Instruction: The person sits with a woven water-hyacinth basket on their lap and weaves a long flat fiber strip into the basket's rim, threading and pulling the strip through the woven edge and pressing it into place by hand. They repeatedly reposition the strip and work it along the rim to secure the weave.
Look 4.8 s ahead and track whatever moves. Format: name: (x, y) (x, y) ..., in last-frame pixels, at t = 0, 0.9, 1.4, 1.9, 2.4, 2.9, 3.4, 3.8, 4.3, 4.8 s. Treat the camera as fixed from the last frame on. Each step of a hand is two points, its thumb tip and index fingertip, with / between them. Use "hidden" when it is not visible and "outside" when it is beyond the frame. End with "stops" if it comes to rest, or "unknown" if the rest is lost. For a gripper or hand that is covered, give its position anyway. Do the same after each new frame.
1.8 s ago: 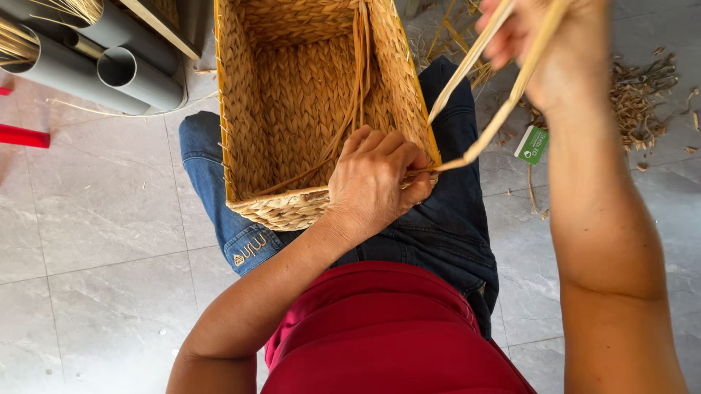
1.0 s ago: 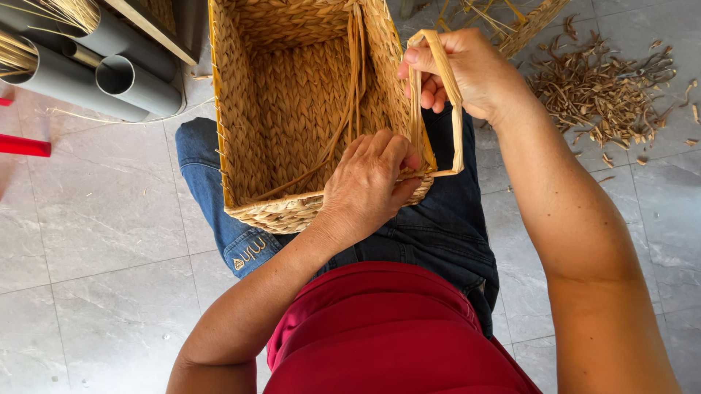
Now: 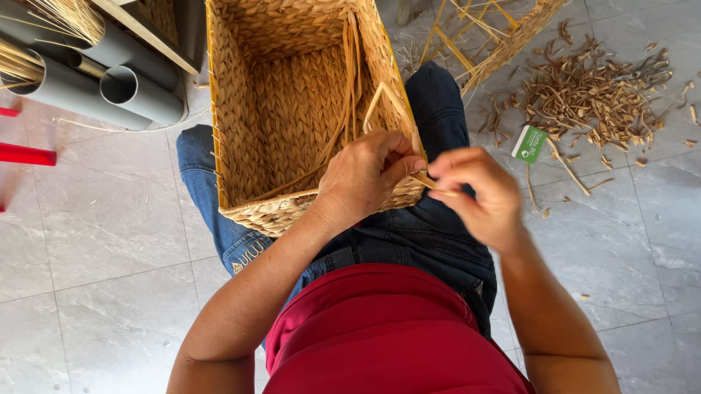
long flat fiber strip: (394, 109) (546, 212) (573, 85) (536, 59) (435, 55) (403, 90) (426, 84) (530, 217) (551, 213) (567, 186)
left hand: (422, 164)/(406, 159) (416, 179)/(411, 164) (412, 185)/(408, 170) (413, 184)/(408, 176) (410, 187)/(401, 170) (402, 199)/(405, 167) (431, 174)/(419, 161) (417, 170)/(407, 164) (414, 169)/(392, 162) (407, 189)/(409, 175)
right hand: (437, 195)/(447, 186) (700, 259)/(643, 256) (693, 26)/(672, 58) outside/(568, 3) (419, 50)/(410, 67) (391, 90)/(386, 104) (439, 195)/(444, 179) (592, 247)/(610, 227) (585, 213)/(539, 236) (685, 159)/(626, 204)

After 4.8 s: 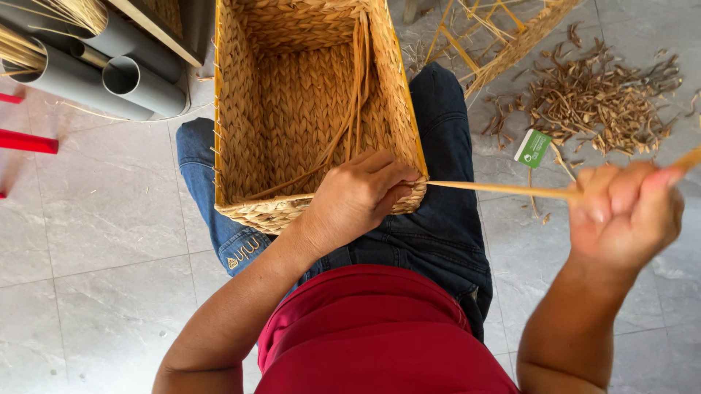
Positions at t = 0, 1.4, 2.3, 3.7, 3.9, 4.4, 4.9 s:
woven water-hyacinth basket: (315, 109) (317, 74) (307, 72) (310, 74) (312, 76) (318, 72) (321, 73)
long flat fiber strip: (570, 194) (383, 79) (351, 72) (277, 61) (275, 67) (271, 70) (272, 74)
left hand: (408, 191)/(410, 177) (143, 83)/(170, 93) (239, 180)/(233, 169) (254, 168)/(245, 160) (238, 160)/(234, 154) (251, 173)/(243, 164) (246, 169)/(238, 159)
right hand: (690, 171)/(628, 214) (358, 72)/(359, 90) (356, 48)/outside (278, 27)/(274, 50) (278, 30)/(273, 52) (271, 29)/(268, 54) (269, 38)/(266, 60)

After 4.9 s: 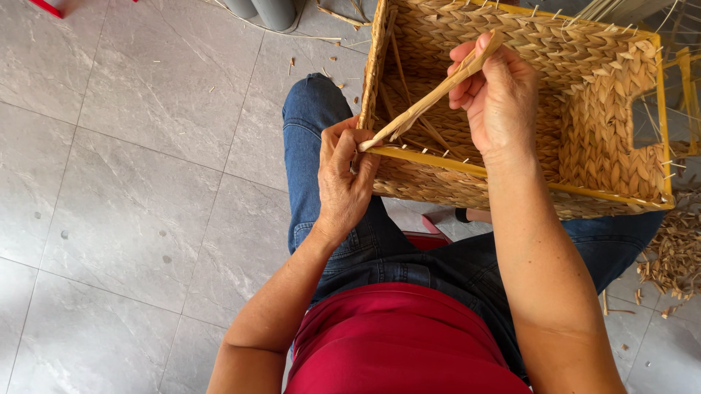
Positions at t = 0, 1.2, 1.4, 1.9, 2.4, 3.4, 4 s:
long flat fiber strip: (462, 74) (451, 70) (442, 66) (407, 62) (393, 116) (341, 243) (343, 246)
left hand: (373, 151)/(373, 138) (370, 161)/(357, 134) (370, 157)/(357, 134) (369, 155)/(354, 139) (352, 156)/(356, 148) (358, 151)/(358, 142) (360, 149)/(356, 143)
right hand: (491, 40)/(463, 57) (484, 35)/(457, 54) (466, 34)/(440, 57) (422, 48)/(409, 69) (419, 120)/(424, 108) (359, 222)/(350, 211) (346, 228)/(342, 218)

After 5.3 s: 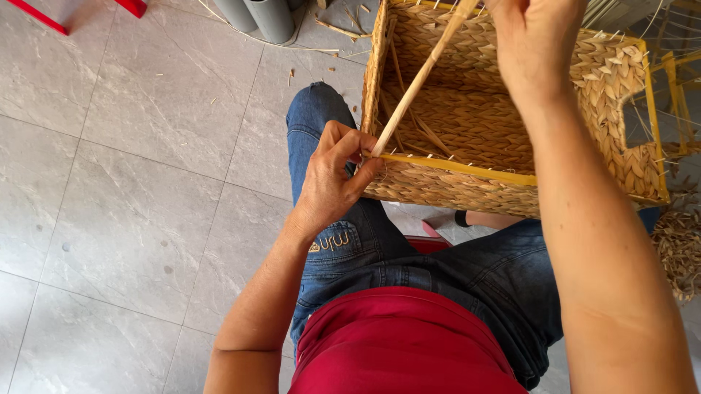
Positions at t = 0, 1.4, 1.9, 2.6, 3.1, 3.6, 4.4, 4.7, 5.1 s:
long flat fiber strip: (444, 44) (400, 109) (394, 251) (518, 251) (531, 215) (435, 33) (427, 77) (402, 101) (403, 114)
left hand: (382, 164)/(376, 147) (377, 152)/(374, 142) (380, 147)/(372, 146) (377, 161)/(386, 148) (380, 169)/(389, 147) (382, 149)/(389, 148) (384, 164)/(375, 153) (383, 164)/(375, 153) (384, 156)/(382, 150)
right hand: outside (415, 136)/(420, 116) (409, 330)/(405, 321) (484, 242)/(473, 233) (461, 202)/(452, 194) (458, 12)/(462, 19) (439, 48)/(424, 60) (405, 87)/(393, 99) (420, 154)/(418, 138)

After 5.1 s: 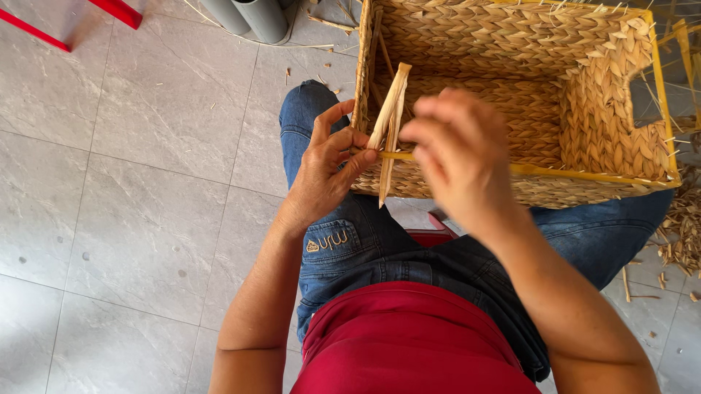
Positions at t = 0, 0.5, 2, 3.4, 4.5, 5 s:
long flat fiber strip: (392, 109) (418, 250) (429, 47) (393, 94) (416, 247) (511, 239)
left hand: (375, 153)/(374, 147) (374, 143)/(372, 146) (375, 162)/(378, 143) (380, 163)/(371, 143) (386, 148)/(376, 147) (383, 158)/(389, 148)
right hand: (412, 149)/(408, 133) (437, 310)/(430, 297) (436, 28)/(439, 24) (397, 64)/(384, 81) (461, 273)/(449, 253) (462, 224)/(443, 214)

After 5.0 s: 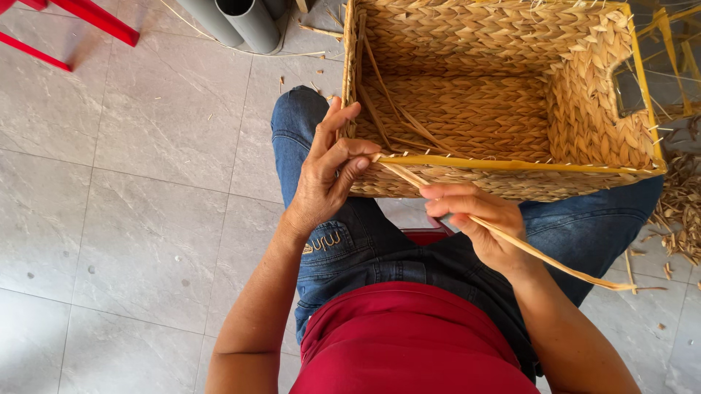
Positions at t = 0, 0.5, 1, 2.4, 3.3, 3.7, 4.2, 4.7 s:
long flat fiber strip: (498, 232) (440, 285) (411, 50) (393, 124) (440, 233) (499, 209) (426, 273) (400, 55)
left hand: (371, 158)/(376, 148) (366, 158)/(382, 155) (379, 149)/(386, 146) (378, 171)/(375, 149) (384, 140)/(373, 149) (377, 154)/(376, 142) (377, 164)/(389, 147) (383, 161)/(381, 150)
right hand: (450, 219)/(432, 210) (403, 263)/(398, 245) (423, 3)/(418, 11) (399, 120)/(395, 119) (428, 213)/(416, 196) (451, 196)/(442, 190) (389, 232)/(384, 215) (396, 55)/(387, 18)

